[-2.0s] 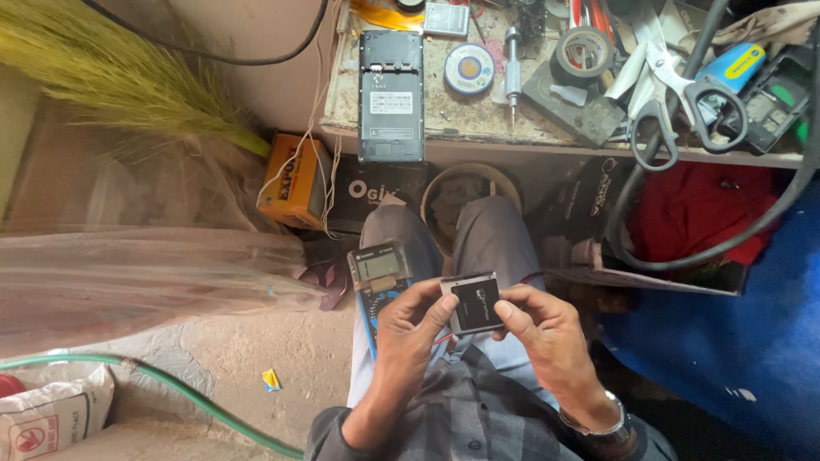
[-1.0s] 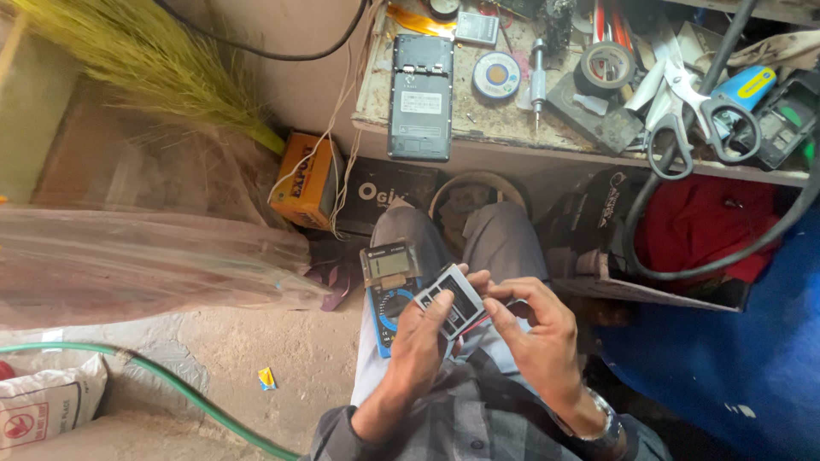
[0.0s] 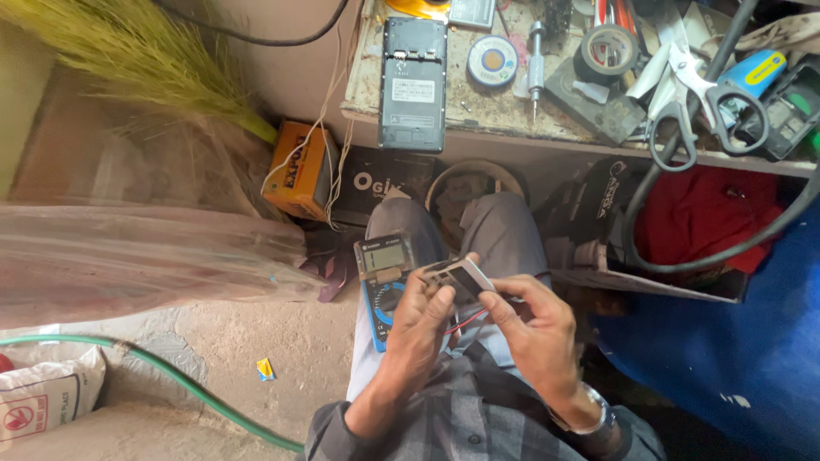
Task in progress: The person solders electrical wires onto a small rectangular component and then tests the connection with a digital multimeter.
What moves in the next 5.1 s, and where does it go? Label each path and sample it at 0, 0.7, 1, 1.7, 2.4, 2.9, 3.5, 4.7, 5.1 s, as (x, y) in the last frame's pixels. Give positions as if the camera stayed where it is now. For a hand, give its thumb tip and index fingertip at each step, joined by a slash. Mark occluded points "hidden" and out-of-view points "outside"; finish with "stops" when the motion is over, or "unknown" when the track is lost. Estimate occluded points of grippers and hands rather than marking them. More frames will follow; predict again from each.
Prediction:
flat black and silver phone battery: (459, 280) (459, 286) (459, 290) (461, 285) (452, 277) (450, 286) (445, 294) (440, 295) (436, 295)
left hand: (447, 288)/(453, 268) (441, 283)/(427, 267) (437, 282)/(431, 277) (410, 283)/(417, 257) (439, 289)/(443, 278) (441, 290)/(441, 272) (435, 292)/(419, 256) (436, 294)/(406, 254) (440, 297)/(409, 255)
right hand: (485, 300)/(484, 289) (476, 313)/(474, 312) (474, 318)/(472, 316) (483, 304)/(475, 299) (475, 288)/(480, 288) (468, 288)/(464, 271) (463, 308)/(456, 283) (464, 306)/(454, 285) (459, 312)/(452, 298)

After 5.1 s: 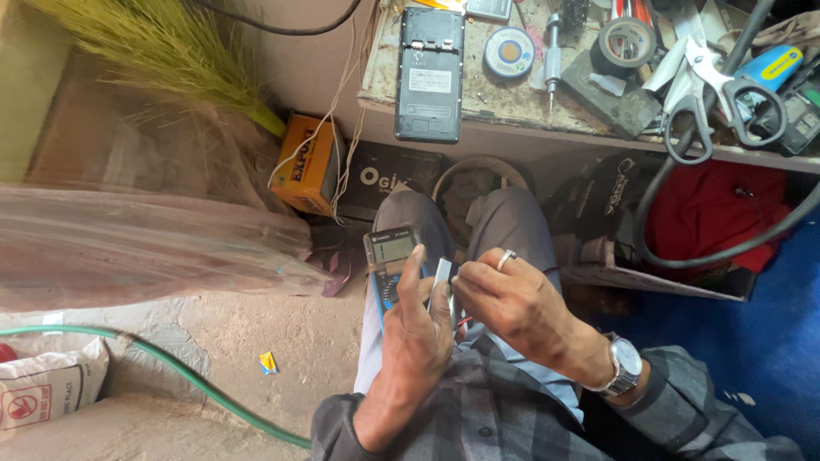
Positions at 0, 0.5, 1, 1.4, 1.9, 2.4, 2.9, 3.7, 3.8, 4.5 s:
flat black and silver phone battery: (443, 288) (450, 288) (450, 293) (453, 295) (461, 300) (468, 303) (466, 302) (465, 293) (459, 299) (462, 310)
left hand: (446, 290)/(416, 247) (446, 287)/(411, 247) (441, 287)/(405, 247) (444, 290)/(412, 249) (446, 294)/(415, 253) (449, 299)/(438, 259) (445, 294)/(439, 278) (456, 293)/(445, 287) (454, 287)/(430, 283) (441, 285)/(448, 293)
right hand: (466, 304)/(460, 291) (465, 279)/(478, 274) (465, 297)/(470, 270) (459, 290)/(468, 279) (478, 271)/(487, 267) (489, 269)/(490, 261) (524, 255)/(491, 239) (482, 298)/(474, 297) (482, 299)/(472, 300) (484, 306)/(474, 306)

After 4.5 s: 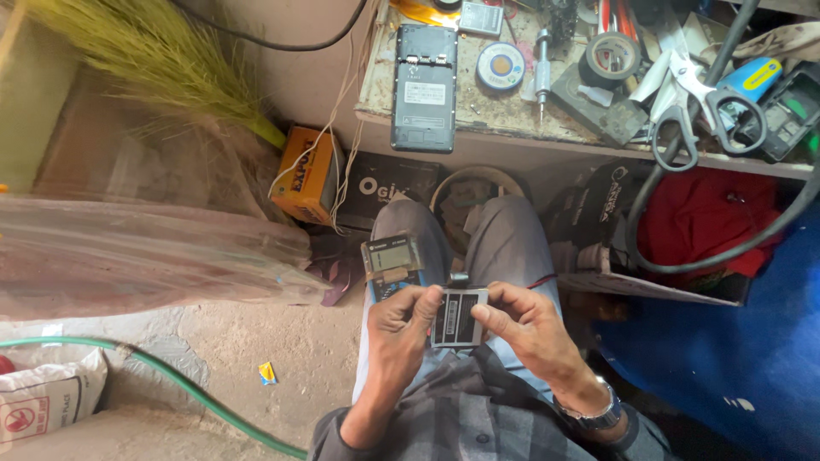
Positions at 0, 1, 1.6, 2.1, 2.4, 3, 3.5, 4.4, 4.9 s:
flat black and silver phone battery: (459, 316) (467, 307) (468, 305) (468, 323) (475, 354) (466, 386) (474, 385) (481, 376) (476, 375)
left hand: (438, 292)/(446, 300) (457, 333)/(462, 308) (453, 316)/(452, 304) (452, 317)/(451, 305) (455, 334)/(451, 332) (462, 370)/(459, 385) (459, 375)/(475, 352) (462, 367)/(458, 365) (456, 352)/(453, 352)
right hand: (480, 312)/(471, 313) (488, 299)/(478, 300) (479, 309)/(489, 278) (478, 326)/(478, 303) (476, 341)/(475, 323) (487, 396)/(483, 380) (496, 392)/(494, 374) (496, 374)/(496, 345) (487, 363)/(490, 331)

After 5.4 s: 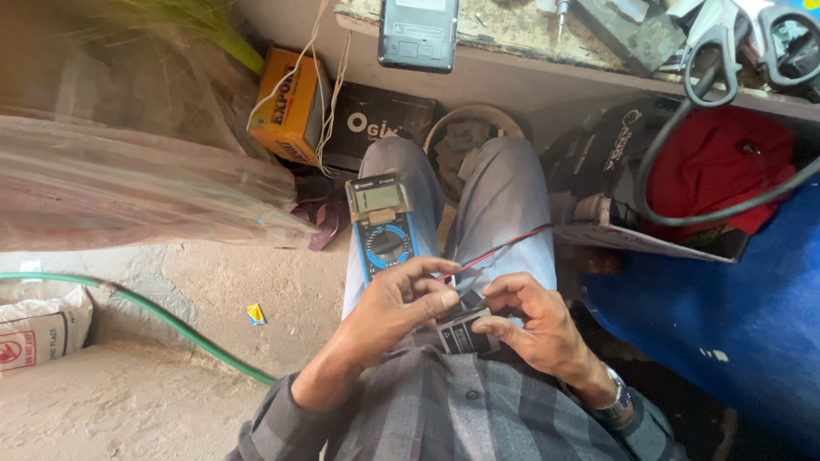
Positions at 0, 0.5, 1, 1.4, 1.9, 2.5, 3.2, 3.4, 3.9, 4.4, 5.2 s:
flat black and silver phone battery: (466, 333) (469, 334) (472, 309) (463, 308) (461, 311) (462, 314) (461, 310) (461, 310) (456, 303) (454, 301) (453, 296)
left hand: (451, 297)/(457, 270) (460, 322)/(472, 321) (465, 302)/(474, 293) (459, 296)/(463, 291) (460, 300)/(460, 292) (460, 301)/(463, 296) (459, 303)/(458, 292) (458, 301)/(456, 291) (451, 289)/(456, 280) (452, 293)/(452, 280) (457, 293)/(457, 272)
right hand: (481, 327)/(489, 293) (489, 337)/(500, 303) (488, 305)/(503, 269) (496, 281)/(485, 288) (488, 287)/(472, 283) (484, 274)/(468, 284) (496, 276)/(477, 280) (493, 276)/(475, 279) (502, 268)/(487, 255) (480, 280)/(477, 263) (479, 280)/(486, 269)

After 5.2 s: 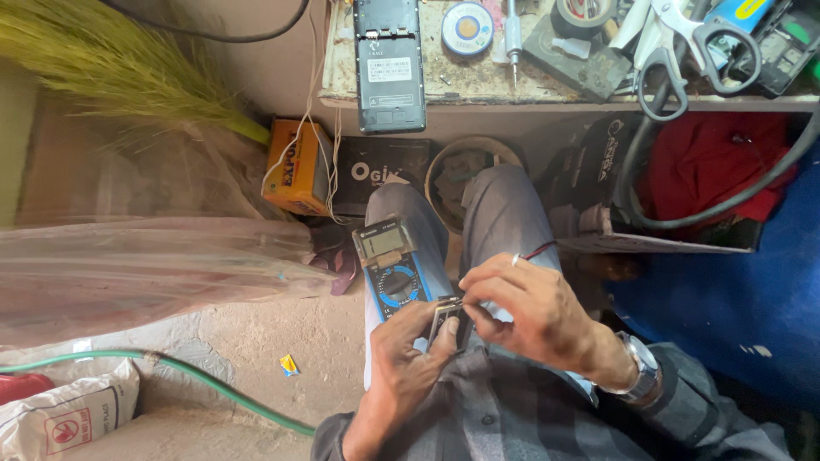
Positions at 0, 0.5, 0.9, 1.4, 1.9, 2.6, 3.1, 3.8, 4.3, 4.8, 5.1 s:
flat black and silver phone battery: (448, 327) (448, 327) (444, 327) (449, 331) (454, 335) (450, 328) (445, 333) (413, 261) (420, 255) (449, 271) (449, 274)
small black plastic battery end strip: hidden hidden hidden hidden hidden (455, 305) (466, 305) (471, 183) (476, 71) stops
left hand: (454, 322)/(452, 302) (452, 328)/(452, 310) (449, 326)/(445, 313) (451, 326)/(440, 314) (455, 335)/(448, 314) (448, 325)/(440, 316) (441, 327)/(435, 321) (407, 246)/(406, 247) (413, 243)/(412, 246) (407, 241)/(399, 223) (422, 236)/(422, 240)
right hand: (470, 309)/(473, 299) (472, 314)/(464, 294) (473, 317)/(453, 307) (471, 305)/(451, 316) (468, 313)/(464, 325) (473, 302)/(456, 306) (474, 297)/(458, 295) (474, 48)/(472, 43) (444, 229)/(432, 216) (449, 250)/(438, 256) (451, 253)/(440, 259)

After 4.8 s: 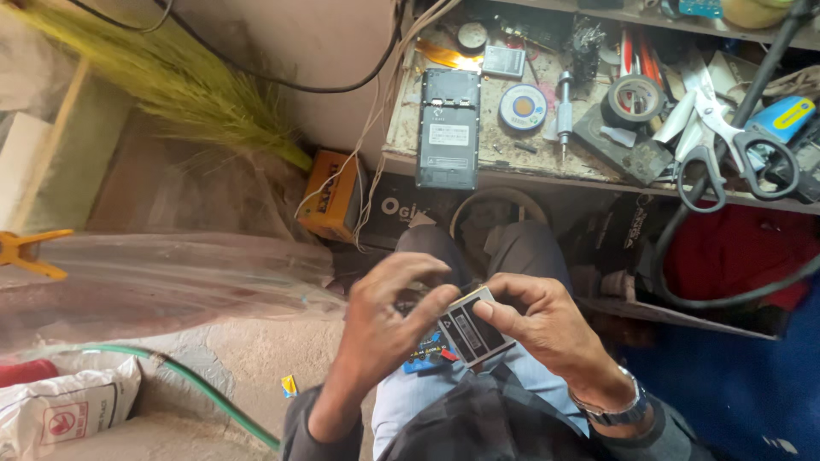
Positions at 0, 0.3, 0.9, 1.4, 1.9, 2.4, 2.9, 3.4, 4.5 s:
flat black and silver phone battery: (477, 327) (478, 330) (479, 327) (480, 326) (545, 313) (557, 303) (443, 283) (388, 288) (403, 265)
black smartphone with back cover removed: (448, 129) (448, 129) (448, 129) (448, 129) (448, 129) (448, 129) (448, 129) (484, 135) outside
left hand: (445, 294)/(438, 275) (458, 292)/(457, 294) (447, 274)/(455, 287) (430, 281)/(440, 288) (445, 309)/(451, 300) (367, 288)/(366, 275) (434, 303)/(434, 290) (376, 304)/(378, 294) (392, 283)/(391, 268)
right hand: (480, 307)/(468, 310) (480, 310)/(468, 312) (484, 304)/(469, 310) (485, 304)/(473, 310) (553, 282)/(533, 299) (575, 281)/(552, 283) (497, 231)/(481, 218) (511, 188)/(485, 195) outside

